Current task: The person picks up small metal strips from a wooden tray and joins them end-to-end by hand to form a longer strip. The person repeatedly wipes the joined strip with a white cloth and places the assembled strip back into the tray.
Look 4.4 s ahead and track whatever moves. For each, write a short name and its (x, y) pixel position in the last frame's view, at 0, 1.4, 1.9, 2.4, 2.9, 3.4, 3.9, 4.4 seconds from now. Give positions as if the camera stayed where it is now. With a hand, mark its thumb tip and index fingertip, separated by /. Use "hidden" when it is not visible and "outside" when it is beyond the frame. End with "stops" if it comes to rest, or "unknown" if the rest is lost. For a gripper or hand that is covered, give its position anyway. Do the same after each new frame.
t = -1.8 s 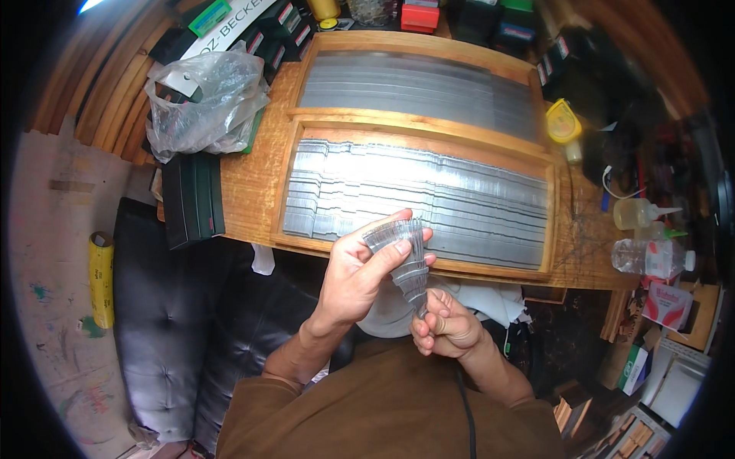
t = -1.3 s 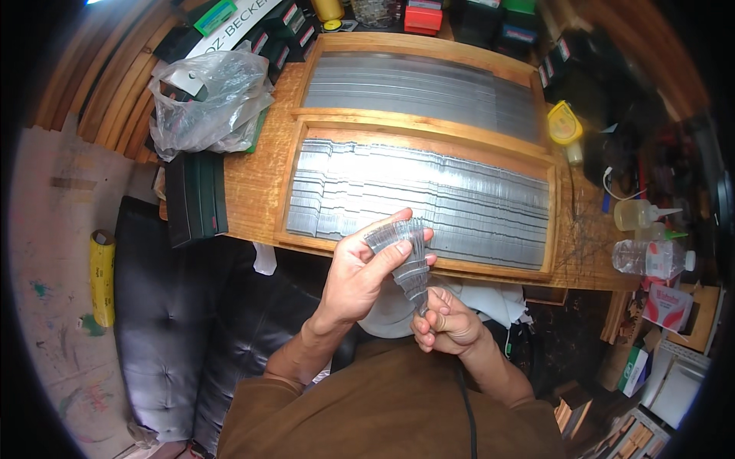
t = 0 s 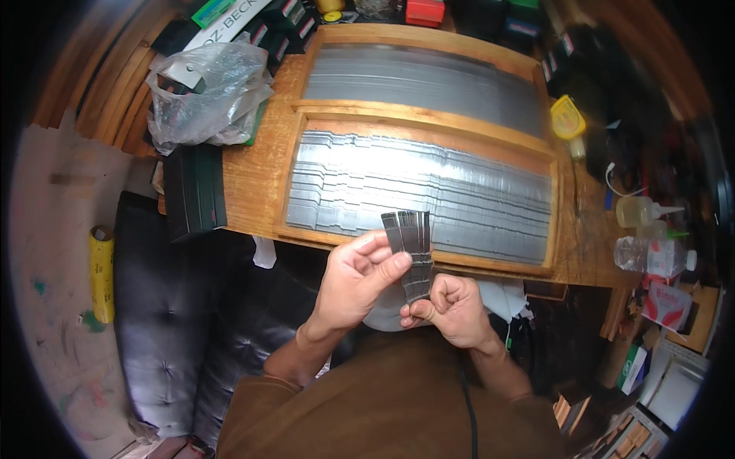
bundle of thin metal strips: (412, 257) (438, 316) (435, 323) (437, 324) (440, 328) (441, 331) stops
left hand: (407, 258)/(412, 233) (452, 309)/(453, 289) (445, 315)/(450, 288) (446, 316)/(451, 289) (451, 317)/(455, 291) (453, 319)/(458, 293) (457, 322)/(462, 300) (456, 319)/(461, 298)
right hand: (412, 305)/(441, 309) (551, 339)/(524, 315) (559, 315)/(527, 299) (560, 312)/(529, 300) (562, 311)/(528, 299) (562, 308)/(525, 299) (559, 302)/(524, 295) (554, 307)/(521, 299)

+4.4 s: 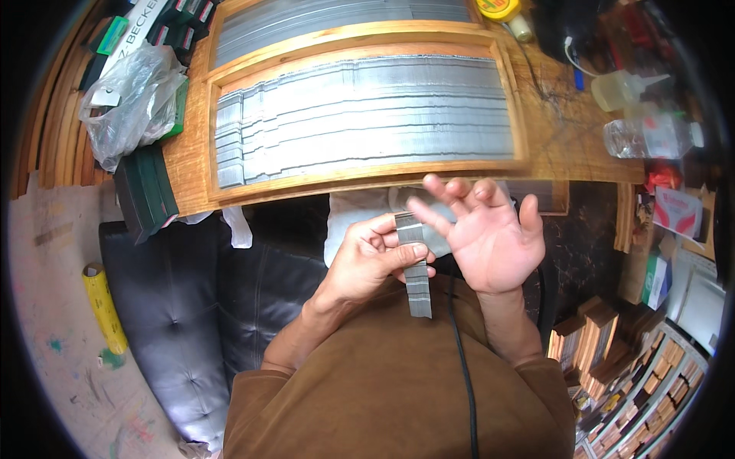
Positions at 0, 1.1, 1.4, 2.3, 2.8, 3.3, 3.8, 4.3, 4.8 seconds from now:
bundle of thin metal strips: (415, 266) (391, 238) (391, 236) (390, 237) (396, 233) (408, 250) (429, 262) (425, 280) (427, 287)
white cloth: (396, 204) (396, 204) (396, 204) (396, 204) (396, 204) (439, 212) (441, 219) (427, 217) (435, 224)
left hand: (423, 246)/(427, 221) (393, 221)/(388, 204) (394, 219)/(390, 205) (391, 218)/(389, 205) (405, 231)/(401, 209) (419, 244)/(414, 228) (443, 260)/(445, 243) (437, 281)/(444, 265) (442, 261)/(448, 249)
right hand: (539, 206)/(488, 200) (419, 270)/(425, 265) (422, 266)/(428, 259) (420, 278)/(421, 265) (414, 289)/(412, 279) (489, 204)/(502, 195) (438, 247)/(440, 207) (437, 229)/(433, 233) (429, 250)/(426, 232)

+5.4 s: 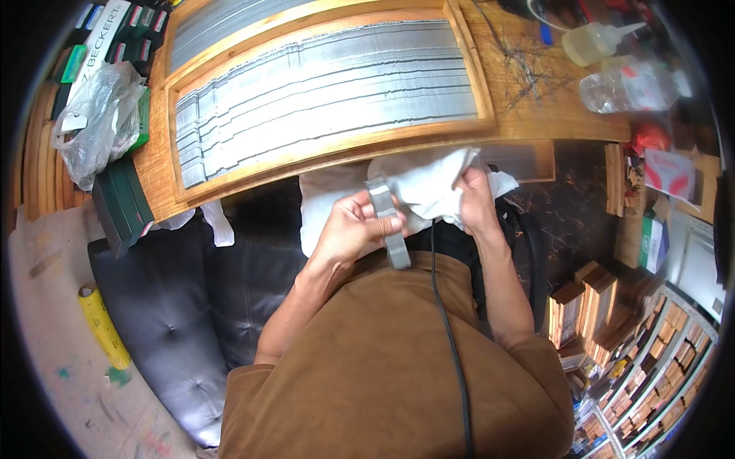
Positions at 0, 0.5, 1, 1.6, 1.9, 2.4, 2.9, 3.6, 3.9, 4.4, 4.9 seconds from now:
bundle of thin metal strips: (389, 225) (365, 185) (370, 189) (369, 194) (379, 202) (377, 201) (357, 209) (384, 215) (376, 205) (357, 195) (371, 234)
white cloth: (419, 189) (405, 195) (410, 196) (407, 198) (408, 199) (407, 198) (351, 181) stops
left hand: (400, 220)/(397, 203) (377, 183)/(383, 182) (385, 189)/(388, 184) (380, 193)/(385, 191) (377, 192)/(383, 191) (372, 190)/(379, 190) (339, 187)/(348, 187) (390, 200)/(398, 195) (381, 188)/(383, 185) (356, 185)/(379, 165) (384, 228)/(383, 229)
right hand: (445, 166)/(434, 173) (386, 196)/(390, 206) (401, 205)/(395, 205) (392, 213)/(396, 209) (399, 215)/(400, 214) (395, 214)/(392, 198) (455, 193)/(452, 170) (384, 279)/(375, 265) (375, 267)/(367, 252) (365, 205)/(348, 173) (363, 194)/(366, 191)

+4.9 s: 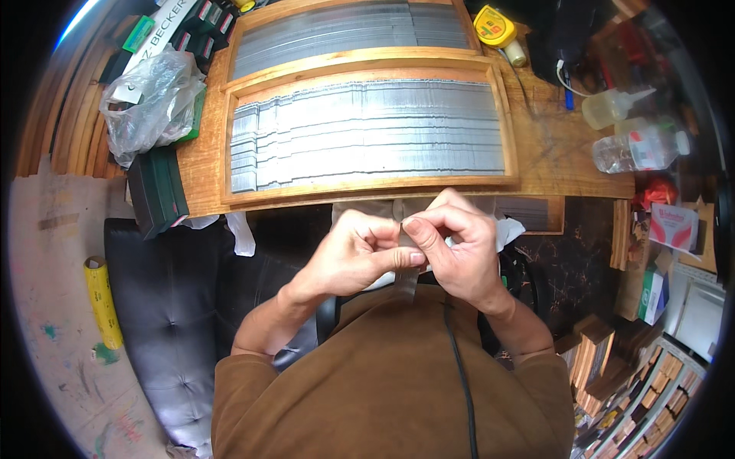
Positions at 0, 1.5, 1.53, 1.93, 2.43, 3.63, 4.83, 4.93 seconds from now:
bundle of thin metal strips: (407, 262) (370, 245) (370, 245) (372, 243) (372, 244) (373, 244) (402, 228) (404, 228)
left hand: (418, 258)/(416, 259) (385, 248)/(389, 236) (385, 249)/(389, 236) (384, 248)/(388, 235) (384, 249)/(386, 236) (387, 249)/(389, 236) (412, 233)/(418, 218) (411, 233)/(417, 214)
right hand: (407, 226)/(409, 224) (377, 245)/(373, 234) (377, 245)/(374, 235) (380, 242)/(378, 232) (380, 242)/(382, 237) (382, 241)/(384, 236) (447, 209)/(454, 203) (421, 223)/(426, 218)

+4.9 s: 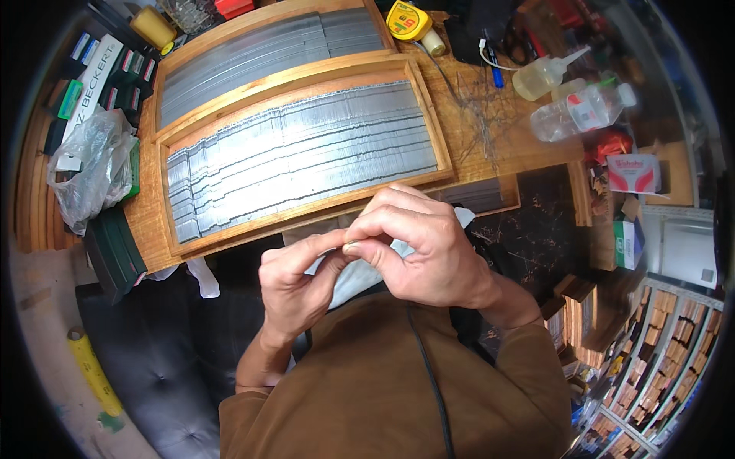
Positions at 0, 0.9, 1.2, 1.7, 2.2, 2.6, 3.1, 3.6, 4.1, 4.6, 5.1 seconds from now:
bundle of thin metal strips: (340, 249) (347, 282) (338, 269) (318, 274) (319, 272) (318, 271) (319, 271) (319, 272) (319, 273) (313, 269) (333, 253)
left hand: (351, 251)/(352, 232) (350, 261)/(357, 259) (339, 248)/(344, 246) (331, 273)/(333, 261) (330, 274)/(332, 261) (329, 274)/(331, 261) (329, 274)/(331, 263) (329, 275)/(331, 264) (328, 276)/(330, 265) (320, 265)/(321, 259) (351, 256)/(352, 245)
right hand: (354, 242)/(357, 237) (335, 247)/(331, 245) (329, 235)/(324, 238) (323, 275)/(318, 266) (323, 272)/(316, 261) (326, 269)/(325, 262) (328, 269)/(327, 263) (326, 271)/(327, 264) (326, 271)/(327, 265) (467, 107)/(465, 108) (364, 235)/(364, 229)

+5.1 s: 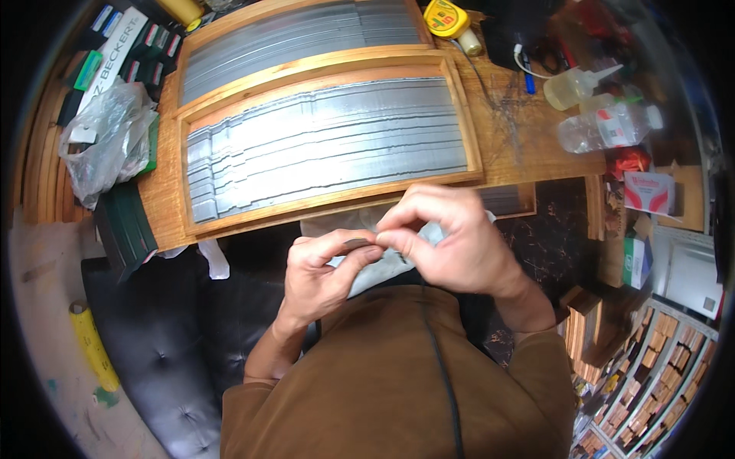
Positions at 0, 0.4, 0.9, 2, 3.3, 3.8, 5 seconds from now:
bundle of thin metal strips: (357, 244) (343, 225) (359, 273) (330, 265) (335, 262) (335, 262) (347, 245)
left hand: (375, 249)/(378, 238) (339, 223)/(358, 202) (369, 253)/(374, 253) (345, 263)/(348, 251) (349, 266)/(351, 254) (350, 265)/(351, 254) (367, 250)/(369, 239)
right hand: (393, 229)/(395, 223) (348, 231)/(333, 212) (356, 237)/(354, 241) (335, 265)/(331, 254) (342, 262)/(344, 254) (344, 259)/(346, 254) (458, 174)/(456, 170)

